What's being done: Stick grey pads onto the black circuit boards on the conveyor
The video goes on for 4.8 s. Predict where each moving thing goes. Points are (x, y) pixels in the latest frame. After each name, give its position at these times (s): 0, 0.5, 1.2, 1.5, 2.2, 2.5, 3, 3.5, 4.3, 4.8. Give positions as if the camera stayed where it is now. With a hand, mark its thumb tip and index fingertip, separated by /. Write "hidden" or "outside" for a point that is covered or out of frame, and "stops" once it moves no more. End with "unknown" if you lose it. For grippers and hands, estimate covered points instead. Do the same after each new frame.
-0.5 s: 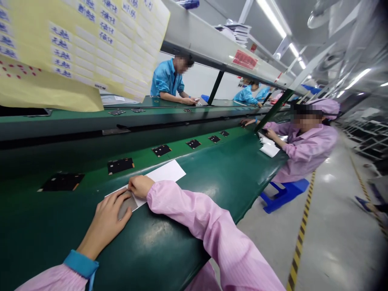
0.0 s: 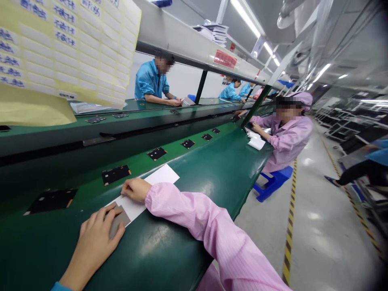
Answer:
small grey adhesive pad: (122, 194) (122, 174) (134, 165) (139, 164) hidden hidden hidden hidden hidden hidden
small grey adhesive pad: hidden hidden hidden hidden hidden (119, 202) (120, 202) (133, 167) (141, 160) hidden
left hand: (121, 222)/(122, 212) (121, 217)/(123, 209) (118, 219)/(122, 209) (118, 218)/(121, 209) (114, 218)/(118, 210) (118, 217)/(119, 209) (118, 217)/(118, 209) (117, 218)/(118, 210) (115, 217)/(118, 210) (119, 216)/(119, 211)
right hand: (124, 191)/(124, 194) (123, 172)/(122, 174) (136, 162)/(136, 164) (139, 162)/(139, 163) (144, 170)/(138, 166) (122, 202)/(121, 204) (124, 199)/(122, 203) (134, 165)/(134, 166) (144, 161)/(142, 160) (141, 169)/(141, 167)

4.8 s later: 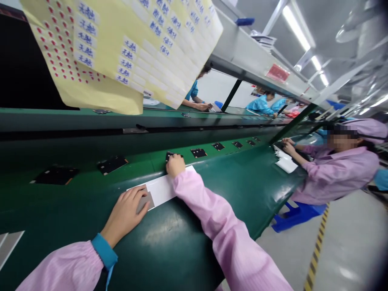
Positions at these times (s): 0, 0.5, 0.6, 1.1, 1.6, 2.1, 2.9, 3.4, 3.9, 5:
small grey adhesive pad: hidden hidden hidden (148, 190) (149, 180) (145, 156) hidden hidden hidden hidden
small grey adhesive pad: hidden hidden hidden hidden hidden hidden hidden (149, 193) (148, 193) (154, 155)
right hand: (168, 164)/(168, 162) (148, 200)/(146, 194) (148, 198)/(147, 193) (149, 190)/(150, 191) (152, 177)/(150, 181) (145, 155)/(144, 157) (164, 159)/(154, 156) (153, 195)/(149, 195) (150, 192)/(150, 195) (155, 155)/(155, 155)

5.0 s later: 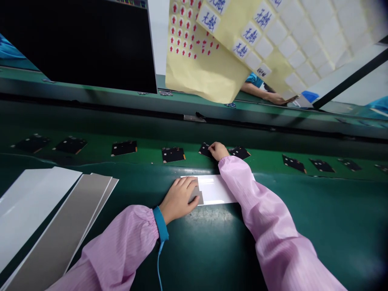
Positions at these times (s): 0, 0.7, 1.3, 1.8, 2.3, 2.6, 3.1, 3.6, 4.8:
small grey adhesive pad: hidden hidden (201, 192) (200, 193) (206, 157) (209, 157) hidden hidden hidden
small grey adhesive pad: hidden hidden hidden hidden hidden hidden (201, 195) (201, 195) (194, 153)
right hand: (210, 148)/(209, 149) (223, 157)/(213, 148) (207, 188)/(203, 187) (203, 191)/(203, 194) (208, 154)/(206, 156) (211, 155)/(209, 156) (225, 164)/(214, 158) (203, 193)/(203, 194) (195, 151)/(194, 152)

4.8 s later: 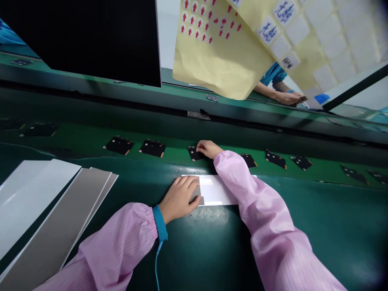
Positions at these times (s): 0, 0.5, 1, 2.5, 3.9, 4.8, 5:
small grey adhesive pad: hidden (203, 199) (203, 199) (201, 195) (212, 152) hidden hidden
right hand: (198, 149)/(197, 150) (215, 156)/(204, 151) (208, 198)/(204, 199) (204, 193)/(204, 195) (213, 152)/(211, 151) (205, 196)/(205, 199) (206, 196)/(204, 199)

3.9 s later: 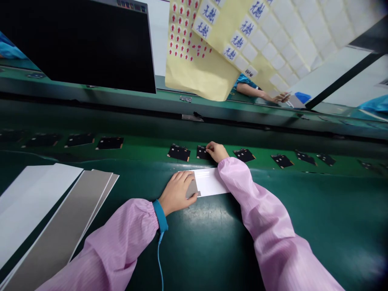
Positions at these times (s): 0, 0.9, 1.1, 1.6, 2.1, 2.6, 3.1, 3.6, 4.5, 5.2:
small grey adhesive pad: (199, 192) (199, 192) (199, 192) (200, 192) (210, 153) (214, 154) hidden hidden hidden hidden
small grey adhesive pad: hidden hidden hidden hidden (200, 195) (200, 195) (200, 195) (200, 194) (184, 154) (186, 148)
right hand: (208, 151)/(206, 149) (201, 190)/(201, 192) (202, 190)/(201, 193) (203, 190)/(203, 194) (211, 152)/(210, 153) (214, 153)/(215, 153) (230, 160)/(220, 155) (202, 193)/(201, 195) (185, 152)/(185, 154) (186, 147)/(186, 148)

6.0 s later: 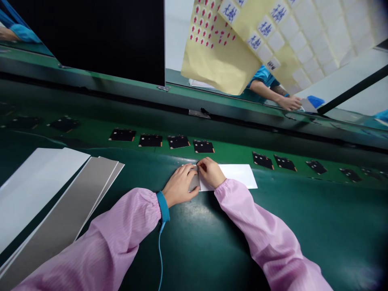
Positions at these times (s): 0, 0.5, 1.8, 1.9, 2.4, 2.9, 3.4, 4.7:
small grey adhesive pad: (198, 167) (197, 166) (201, 144) hidden hidden hidden hidden hidden
small grey adhesive pad: hidden hidden hidden hidden (197, 165) (198, 166) (200, 145) hidden
right hand: (201, 167)/(198, 168) (200, 166)/(198, 168) (204, 144)/(200, 144) (206, 148)/(201, 145) (202, 166)/(198, 167) (200, 167)/(199, 169) (202, 144)/(201, 147) (207, 168)/(204, 169)

